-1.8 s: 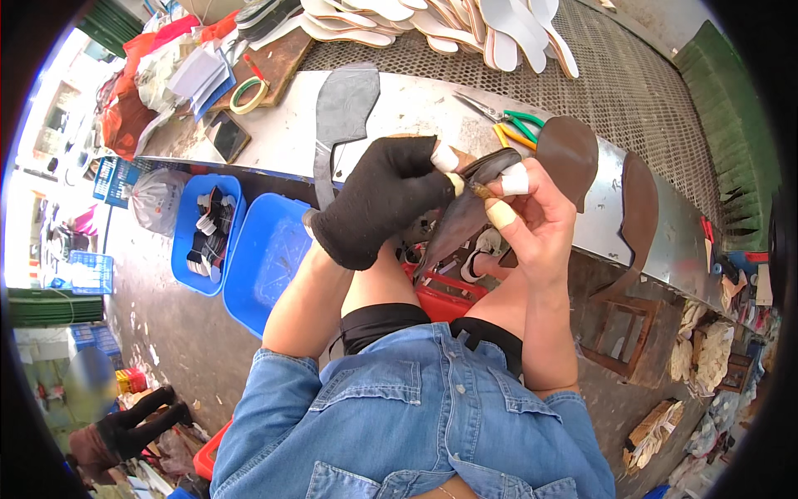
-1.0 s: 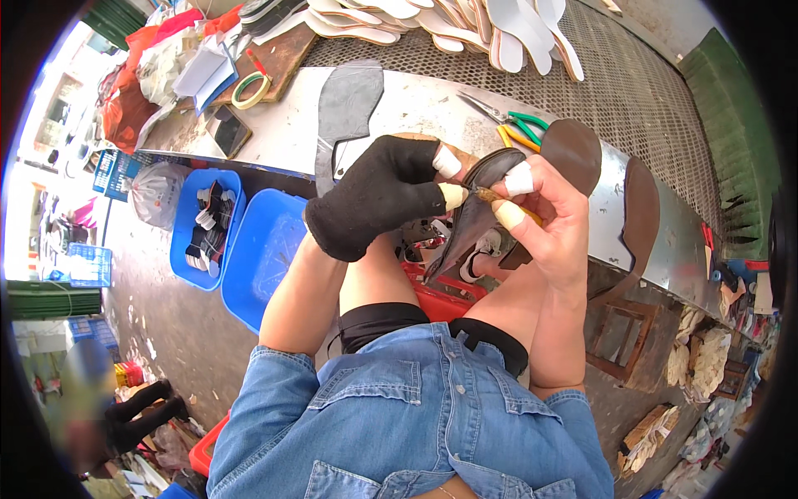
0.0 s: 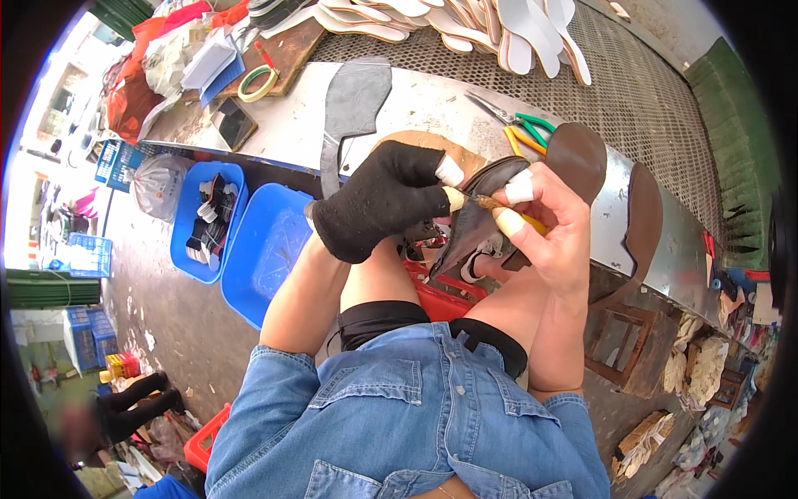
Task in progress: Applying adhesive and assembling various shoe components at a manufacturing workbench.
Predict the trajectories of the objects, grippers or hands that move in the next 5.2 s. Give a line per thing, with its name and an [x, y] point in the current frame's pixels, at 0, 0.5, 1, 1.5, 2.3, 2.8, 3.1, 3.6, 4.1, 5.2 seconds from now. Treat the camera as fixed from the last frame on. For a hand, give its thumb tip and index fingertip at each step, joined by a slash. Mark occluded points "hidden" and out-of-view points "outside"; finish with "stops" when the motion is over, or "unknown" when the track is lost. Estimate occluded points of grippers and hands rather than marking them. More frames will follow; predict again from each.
yellow-handled awl: [511, 213] [533, 237] [506, 244] [580, 355] [542, 225] [686, 304] [691, 243] [648, 234] [542, 218] [530, 193]
brown leather uppers with dark backing: [480, 217] [463, 174] [454, 154] [490, 153] [519, 153] [414, 184] [552, 242] hidden hidden hidden
brown leather uppers with dark backing: hidden hidden hidden hidden hidden [650, 264] [662, 225] hidden hidden hidden
brown leather uppers with dark backing: [355, 101] [355, 101] [355, 101] [355, 101] [355, 101] [355, 101] [355, 101] [355, 101] [340, 99] [491, 168]
clear plastic backing film: hidden [472, 199] [460, 211] [547, 376] hidden hidden hidden hidden hidden hidden
left hand: [454, 205]/[464, 188] [427, 153]/[437, 149] [430, 91]/[422, 95] [446, 91]/[448, 63] [496, 188]/[493, 176] [411, 170]/[427, 161] [545, 206]/[547, 186] [499, 83]/[492, 65] [350, 90]/[325, 83] [478, 162]/[479, 152]
right hand: [500, 216]/[504, 204] [509, 248]/[517, 229] [508, 242]/[510, 232] [582, 359]/[592, 353] [483, 225]/[521, 186] [666, 293]/[675, 274] [681, 235]/[684, 229] [647, 233]/[644, 225] [535, 221]/[531, 215] [522, 191]/[528, 174]

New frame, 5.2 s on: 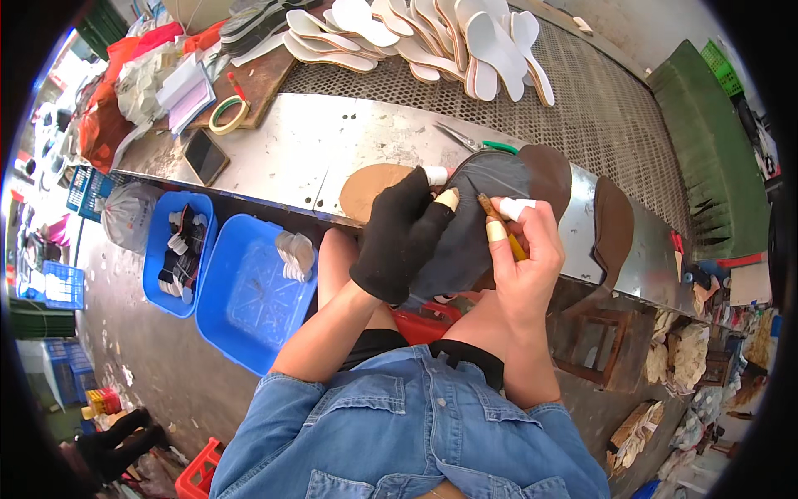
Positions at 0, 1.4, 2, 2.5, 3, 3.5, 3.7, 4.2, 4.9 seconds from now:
yellow-handled awl: [503, 226] [530, 255] [510, 282] [567, 358] [543, 240] [550, 225] [537, 228] [550, 243] [563, 221]
brown leather uppers with dark backing: [471, 218] [465, 186] [453, 182] [496, 197] [489, 217] [494, 210] [487, 222] [492, 216] [487, 206]
clear plastic backing film: hidden [460, 203] [458, 244] [556, 361] hidden hidden hidden hidden hidden
left hand: [452, 200]/[452, 189] [428, 157]/[424, 161] [419, 150]/[407, 160] [456, 185]/[453, 146] [460, 224]/[463, 193] [461, 221]/[472, 195] [459, 217]/[469, 183] [455, 214]/[476, 186] [454, 211]/[455, 174]
right hand: [494, 224]/[500, 208] [509, 258]/[519, 243] [494, 274]/[502, 265] [567, 359]/[577, 348] [509, 232]/[528, 199] [508, 222]/[526, 191] [497, 229]/[517, 209] [508, 225]/[530, 196] [509, 217]/[521, 195]

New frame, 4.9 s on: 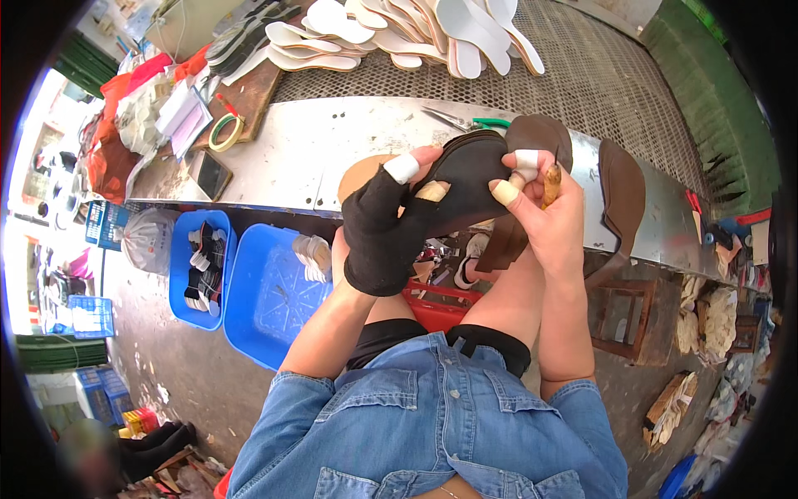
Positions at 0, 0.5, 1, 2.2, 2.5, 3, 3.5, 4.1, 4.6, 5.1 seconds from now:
yellow-handled awl: [551, 185] [535, 187] [526, 237] [491, 212] [489, 208] [485, 202] [547, 216] [506, 198] [568, 177] [527, 227]
brown leather uppers with dark backing: [465, 178] [461, 177] [455, 170] [460, 214] [464, 207] [466, 220] [464, 212] [465, 212] [461, 208] [448, 204]
left hand: [435, 189]/[427, 152] [435, 189]/[429, 154] [419, 181]/[417, 152] [436, 209]/[438, 195] [424, 204]/[426, 192] [444, 228]/[454, 207] [422, 213]/[432, 203] [431, 226]/[447, 207] [419, 214]/[427, 204] [407, 191]/[396, 159]
right hand: [492, 187]/[503, 164] [486, 185]/[495, 168] [481, 208]/[487, 191] [492, 196]/[471, 170] [555, 198]/[556, 172] [490, 202]/[487, 188] [520, 223]/[526, 219] [486, 197]/[486, 182] [535, 180]/[543, 174] [486, 233]/[497, 207]

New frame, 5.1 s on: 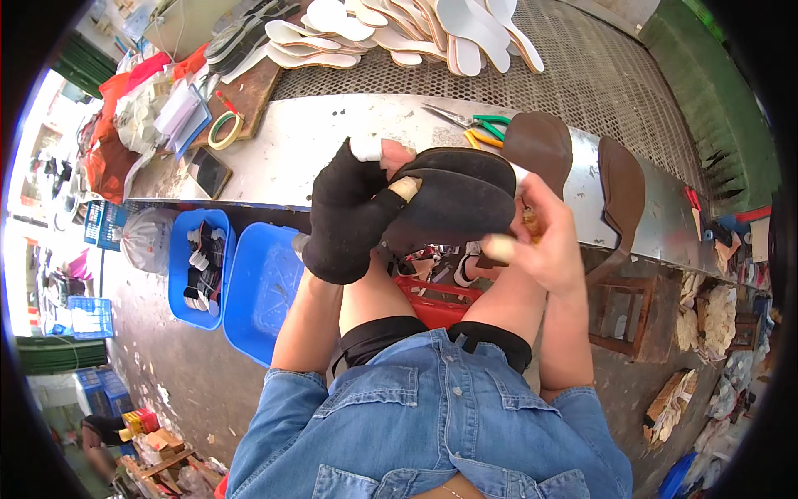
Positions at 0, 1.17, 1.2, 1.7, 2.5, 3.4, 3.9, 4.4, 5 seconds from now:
yellow-handled awl: [530, 222] [470, 141] [469, 143] [466, 189] [462, 182] [549, 279] [615, 272] [541, 200] [579, 175]
brown leather uppers with dark backing: [451, 200] [400, 173] [403, 173] [437, 172] [443, 193] [383, 139] [446, 159] [461, 186] [488, 192]
clear plastic backing film: hidden [372, 172] [375, 172] [419, 164] [417, 207] [487, 248] [564, 380] hidden hidden
left hand: [411, 186]/[399, 154] [377, 160]/[365, 170] [378, 161]/[366, 171] [421, 167]/[411, 174] [424, 170]/[426, 176] [308, 91]/[318, 98] [386, 118]/[404, 103] [401, 130]/[411, 138] [457, 201]/[451, 159]
right hand: [490, 228]/[500, 202] [469, 157]/[469, 149] [466, 158]/[468, 150] [455, 183]/[466, 177] [469, 197]/[471, 182] [536, 288]/[542, 282] [599, 277]/[611, 256] [487, 211]/[510, 148] [526, 158]/[537, 148]

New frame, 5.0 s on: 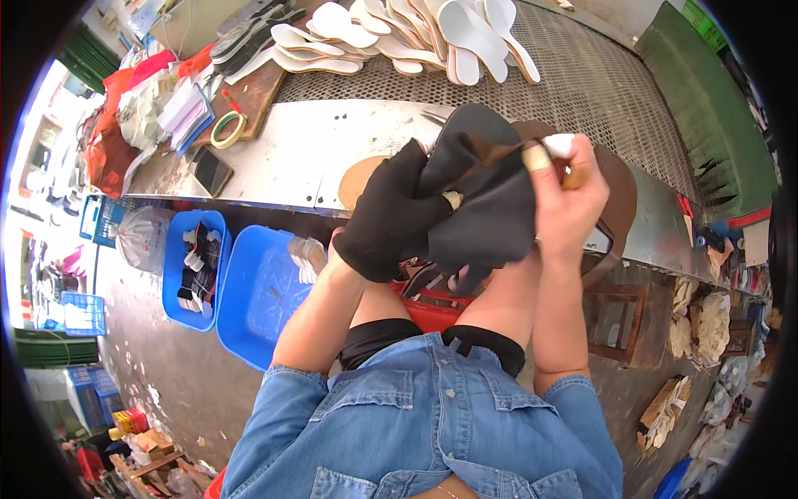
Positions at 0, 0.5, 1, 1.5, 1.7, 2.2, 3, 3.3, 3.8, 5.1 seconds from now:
yellow-handled awl: [570, 177] [591, 164] [551, 188] [496, 207] [497, 210] [585, 197] [655, 194] [677, 238] [680, 225] [687, 234]
wide pile of brown leather uppers: [534, 131] [534, 131] [534, 131] [534, 131] [534, 131] [534, 131] [534, 131] [534, 131] [534, 131] [552, 190]
brown leather uppers with dark backing: [484, 193] [493, 204] [473, 172] [442, 157] [443, 171] [420, 169] [478, 259] [532, 189] [522, 174] hidden
brown leather uppers with dark backing: hidden hidden hidden hidden hidden [514, 177] [618, 210] [615, 203] [615, 203] hidden
left hand: [455, 201]/[450, 161] [452, 211]/[450, 179] [438, 185]/[410, 139] [435, 182]/[434, 167] [444, 187]/[441, 164] [395, 176]/[405, 150] [470, 233]/[479, 207] [531, 157]/[524, 138] [479, 145]/[469, 123] [564, 165]/[557, 152]
right hand: [520, 161]/[531, 152] [530, 151]/[541, 143] [499, 174]/[501, 176] [439, 212]/[469, 169] [434, 214]/[467, 171] [554, 184]/[555, 158] [645, 194]/[653, 195] [667, 231]/[672, 229] [681, 228]/[687, 220] [575, 191]/[584, 171]

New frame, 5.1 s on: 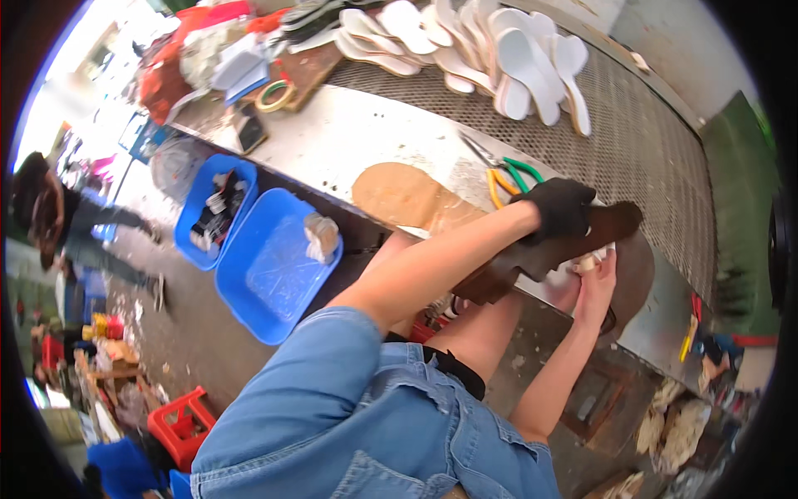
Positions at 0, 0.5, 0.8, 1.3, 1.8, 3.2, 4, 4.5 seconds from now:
green and yellow scissors: [505, 172] [505, 172] [505, 172] [505, 172] [505, 172] [571, 226] [578, 212] [578, 212]
wide pile of brown leather uppers: [549, 249] [320, 146] [301, 138] stops
narrow pile of brown leather uppers: [630, 277] [630, 277] [630, 277] [618, 276] [553, 211] [343, 142] stops
white insole: [526, 72] [526, 72] [526, 72] [526, 72] [526, 72] [526, 72] [520, 90] [477, 136]
white insole: hidden hidden hidden hidden hidden hidden [566, 67] [556, 134]
left hand: [576, 227]/[575, 212] [296, 119]/[302, 105] [292, 116]/[281, 95] [438, 205]/[450, 192] [538, 220]/[544, 202] [397, 94]/[397, 75] [512, 47]/[521, 22] [473, 82]/[479, 68]
right hand: [582, 257]/[601, 239] [430, 294]/[434, 257] [611, 300]/[628, 298] [630, 273]/[641, 289] [532, 264]/[557, 235] [576, 246]/[587, 236] [600, 184]/[612, 163] [583, 115]/[586, 114]

